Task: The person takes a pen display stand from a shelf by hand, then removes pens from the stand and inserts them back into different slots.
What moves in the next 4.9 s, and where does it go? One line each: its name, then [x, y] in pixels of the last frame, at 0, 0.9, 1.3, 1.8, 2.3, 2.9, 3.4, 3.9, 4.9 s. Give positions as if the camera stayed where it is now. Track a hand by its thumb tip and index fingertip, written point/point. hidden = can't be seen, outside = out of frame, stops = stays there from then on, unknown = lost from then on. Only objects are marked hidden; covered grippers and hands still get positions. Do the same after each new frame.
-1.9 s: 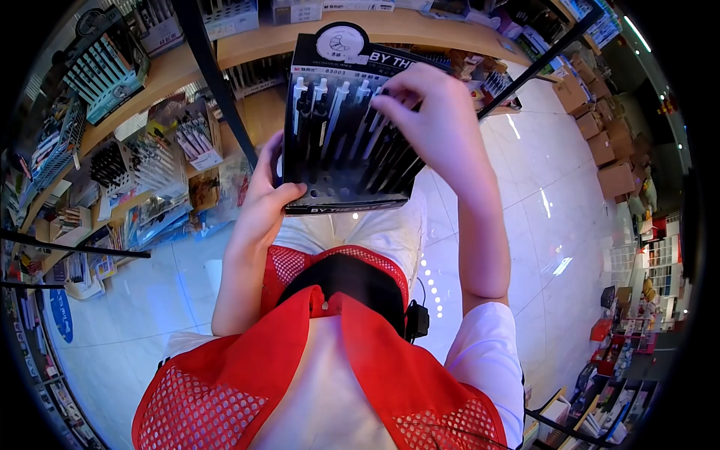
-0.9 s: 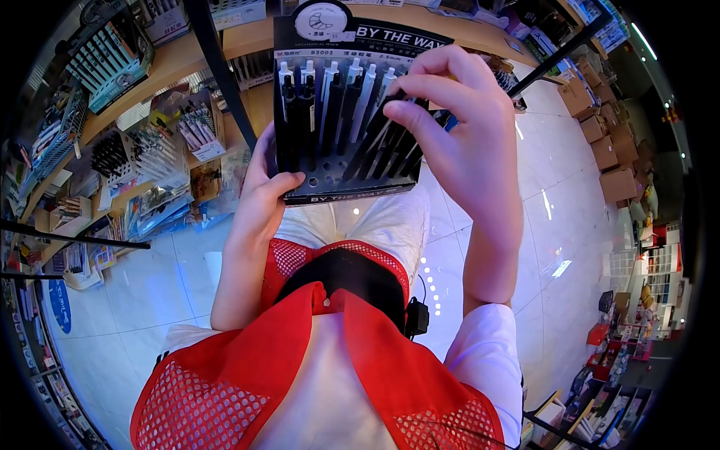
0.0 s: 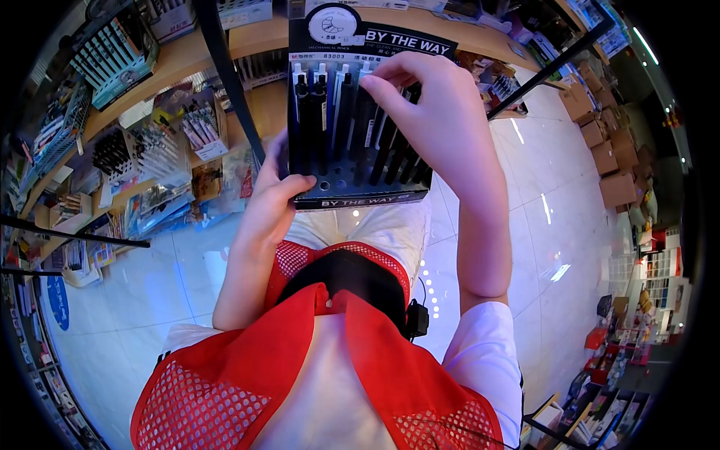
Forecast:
black pen display stand: [362, 117] [374, 123] [364, 116] [357, 117] [363, 117] [360, 108] [360, 113] [351, 108] [338, 100]
black pen: [360, 118] [399, 72] [394, 133] [347, 147] hidden hidden hidden hidden hidden
black pen: hidden hidden hidden hidden hidden [342, 107] [367, 119] [342, 132] hidden
left hand: [310, 181]/[298, 129] [316, 183]/[303, 126] [310, 179]/[298, 127] [307, 182]/[293, 127] [314, 181]/[298, 127] [316, 172]/[293, 116] [312, 177]/[293, 123] [304, 177]/[291, 122] [300, 163]/[278, 118]
right hand: [366, 85]/[384, 86] [440, 41]/[436, 29] [439, 106]/[438, 88] [365, 115]/[364, 102] [337, 117]/[355, 102] [345, 81]/[370, 66] [382, 87]/[414, 75] [349, 107]/[372, 93] [320, 93]/[329, 67]

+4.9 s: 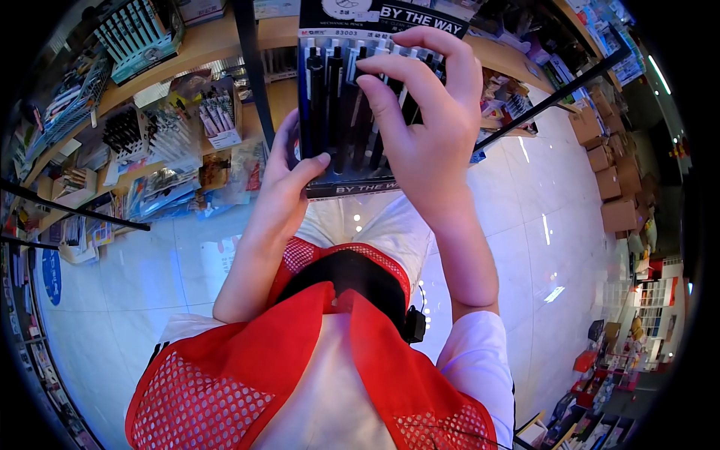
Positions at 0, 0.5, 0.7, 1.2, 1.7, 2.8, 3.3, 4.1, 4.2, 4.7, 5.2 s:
black pen display stand: [367, 101] [383, 120] [394, 126] [391, 115] [400, 122] [380, 104] [375, 108] [368, 113] [368, 113] [323, 142] [297, 137]
black pen: [351, 110] [372, 91] [399, 95] [381, 124] [373, 144] hidden hidden hidden hidden hidden hidden
black pen with blue accents: hidden hidden hidden hidden hidden hidden [455, 101] [450, 116] [451, 114] [510, 46] [402, 22]
left hand: [324, 158]/[305, 112] [342, 182]/[327, 121] [345, 183]/[337, 127] [338, 178]/[323, 121] [334, 189]/[335, 122] [300, 183]/[308, 113] unknown
right hand: [359, 91]/[373, 68] [376, 52]/[393, 48] [409, 49]/[428, 55] [405, 86]/[419, 84] [396, 102]/[409, 95] outside [470, 87]/[475, 79] [456, 105]/[456, 90] [459, 101]/[459, 88] [568, 89]/[559, 86] [431, 33]/[433, 34]

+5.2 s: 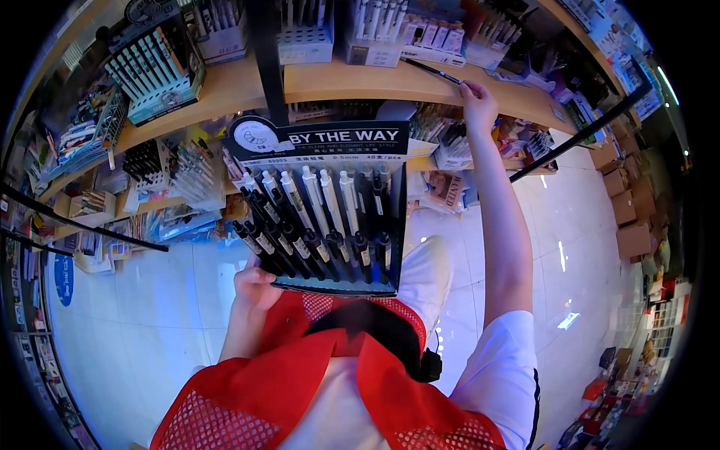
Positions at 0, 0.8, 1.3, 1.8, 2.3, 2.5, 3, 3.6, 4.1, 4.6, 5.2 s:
black pen display stand: [326, 205] [339, 228] [390, 272] [405, 270] [403, 239] [392, 233] [379, 228] [388, 238] [392, 237] [377, 227] [378, 249]
black pen: hidden hidden [440, 281] [459, 284] [478, 253] [468, 248] [467, 239] [455, 262] [510, 254] [488, 264] [467, 268]
left hand: [258, 279]/[277, 233] [284, 299]/[288, 244] [333, 316]/[338, 261] [348, 310]/[359, 262] [347, 285]/[354, 231] [331, 285]/[336, 224] [315, 283]/[323, 223] [323, 287]/[333, 227] [330, 283]/[336, 220] [309, 285]/[324, 254] [308, 289]/[320, 244]
right hand: [462, 83]/[464, 83] [400, 234]/[410, 222] [438, 286]/[450, 282] [456, 288]/[464, 281] [466, 254]/[472, 248] [456, 250]/[461, 244] [450, 245]/[456, 236] [448, 271]/[452, 258] [526, 248]/[546, 232] [520, 273]/[533, 255] [475, 283]/[481, 263]

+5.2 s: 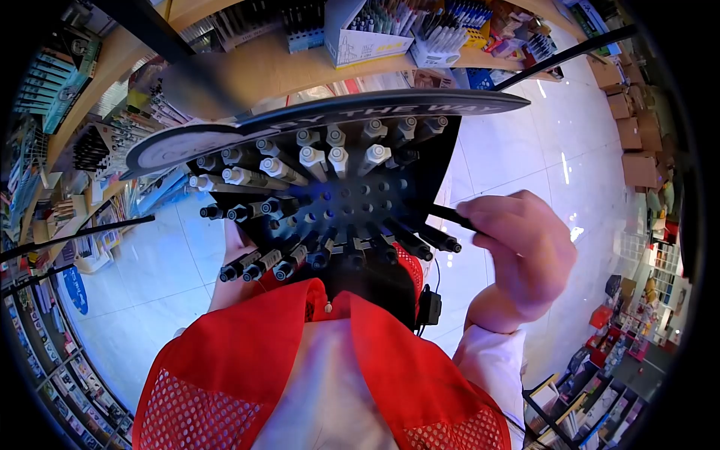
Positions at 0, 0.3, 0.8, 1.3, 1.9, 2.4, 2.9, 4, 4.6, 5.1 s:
black pen display stand: [334, 180] [339, 147] [342, 128] [335, 127] [314, 114] [326, 119] [336, 114] [366, 189] [358, 205] [353, 189]
black pen: [456, 217] [454, 175] [423, 99] [416, 103] hidden hidden hidden hidden hidden hidden
black pen: hidden hidden hidden hidden hidden hidden hidden [421, 197] [443, 232] [406, 226]
left hand: [249, 249]/[254, 188] [258, 247]/[265, 187] [260, 216]/[286, 165] [259, 216]/[283, 167] [231, 223]/[263, 166] [239, 223]/[270, 170] [253, 232]/[269, 165] [303, 234]/[286, 154] [280, 257]/[266, 175] [282, 246]/[275, 165]
right hand: [470, 242]/[481, 211] [439, 171]/[449, 133] [422, 94]/[410, 84] [420, 100]/[404, 90] [435, 101]/[424, 87] [419, 106]/[422, 85] [450, 116]/[454, 94] [452, 206]/[483, 181] [443, 250]/[473, 232] [415, 232]/[429, 216]

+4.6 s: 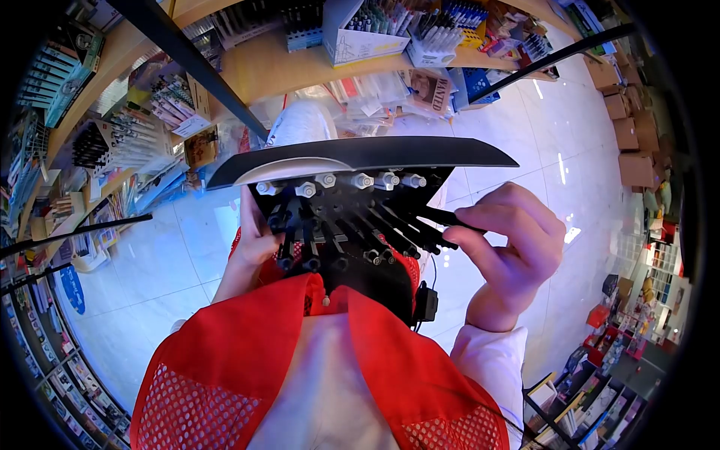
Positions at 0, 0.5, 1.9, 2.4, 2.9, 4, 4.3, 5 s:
black pen display stand: [354, 197] [350, 181] [346, 171] [339, 180] [338, 169] [349, 170] [355, 172] [334, 187]
black pen: [436, 216] [401, 213] hidden hidden hidden hidden hidden hidden
black pen: hidden hidden [399, 183] [383, 193] [380, 186] hidden hidden hidden
black pen: hidden hidden hidden hidden hidden [271, 178] [270, 162] [273, 191]
left hand: [278, 248]/[264, 168] [280, 237]/[273, 159] [284, 216]/[272, 145] [281, 224]/[255, 146] [279, 220]/[257, 145] [274, 220]/[277, 154] [243, 187]/[238, 149] [253, 204]/[249, 183]
right hand: [437, 234]/[466, 216] [410, 218]/[423, 202] [424, 193]/[436, 173] [407, 210]/[401, 187] [408, 200]/[403, 182] [412, 187]/[404, 141] [411, 197]/[408, 151] [386, 203]/[403, 157]

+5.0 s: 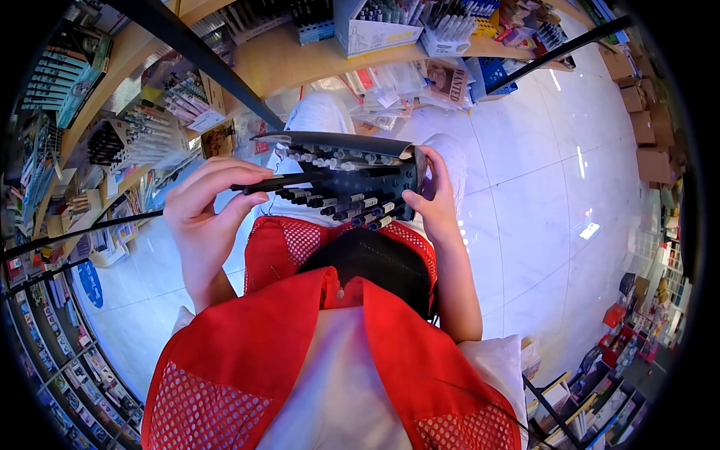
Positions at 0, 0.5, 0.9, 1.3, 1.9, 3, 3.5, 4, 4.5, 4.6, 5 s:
black pen display stand: [349, 178] [376, 172] [366, 201] [370, 186] [365, 152] [390, 128] [400, 136] [412, 138] [420, 134] [423, 137] [421, 164]
black pen: [283, 181] [338, 214] [350, 224] [355, 214] hidden hidden hidden hidden hidden hidden hidden
black pen: hidden hidden hidden hidden hidden [450, 174] [467, 195] [480, 188] [483, 174] [498, 179] [535, 235]
left hand: [264, 194]/[259, 174] [306, 234]/[324, 223] [313, 237]/[334, 226] [326, 228]/[343, 215] [332, 207]/[343, 189] [319, 169]/[329, 139] [330, 180]/[336, 147] [346, 188]/[350, 148] [353, 184]/[345, 140] [356, 188]/[346, 144] [356, 195]/[339, 138]
right hand: [402, 193]/[419, 147] [421, 196]/[412, 161] [416, 206]/[407, 160] [416, 200]/[413, 158] [421, 182]/[410, 154] [447, 169]/[455, 138] [467, 195]/[471, 180] [488, 183]/[484, 175] [490, 172]/[492, 162] [511, 172]/[512, 162] [549, 261]/[575, 239]

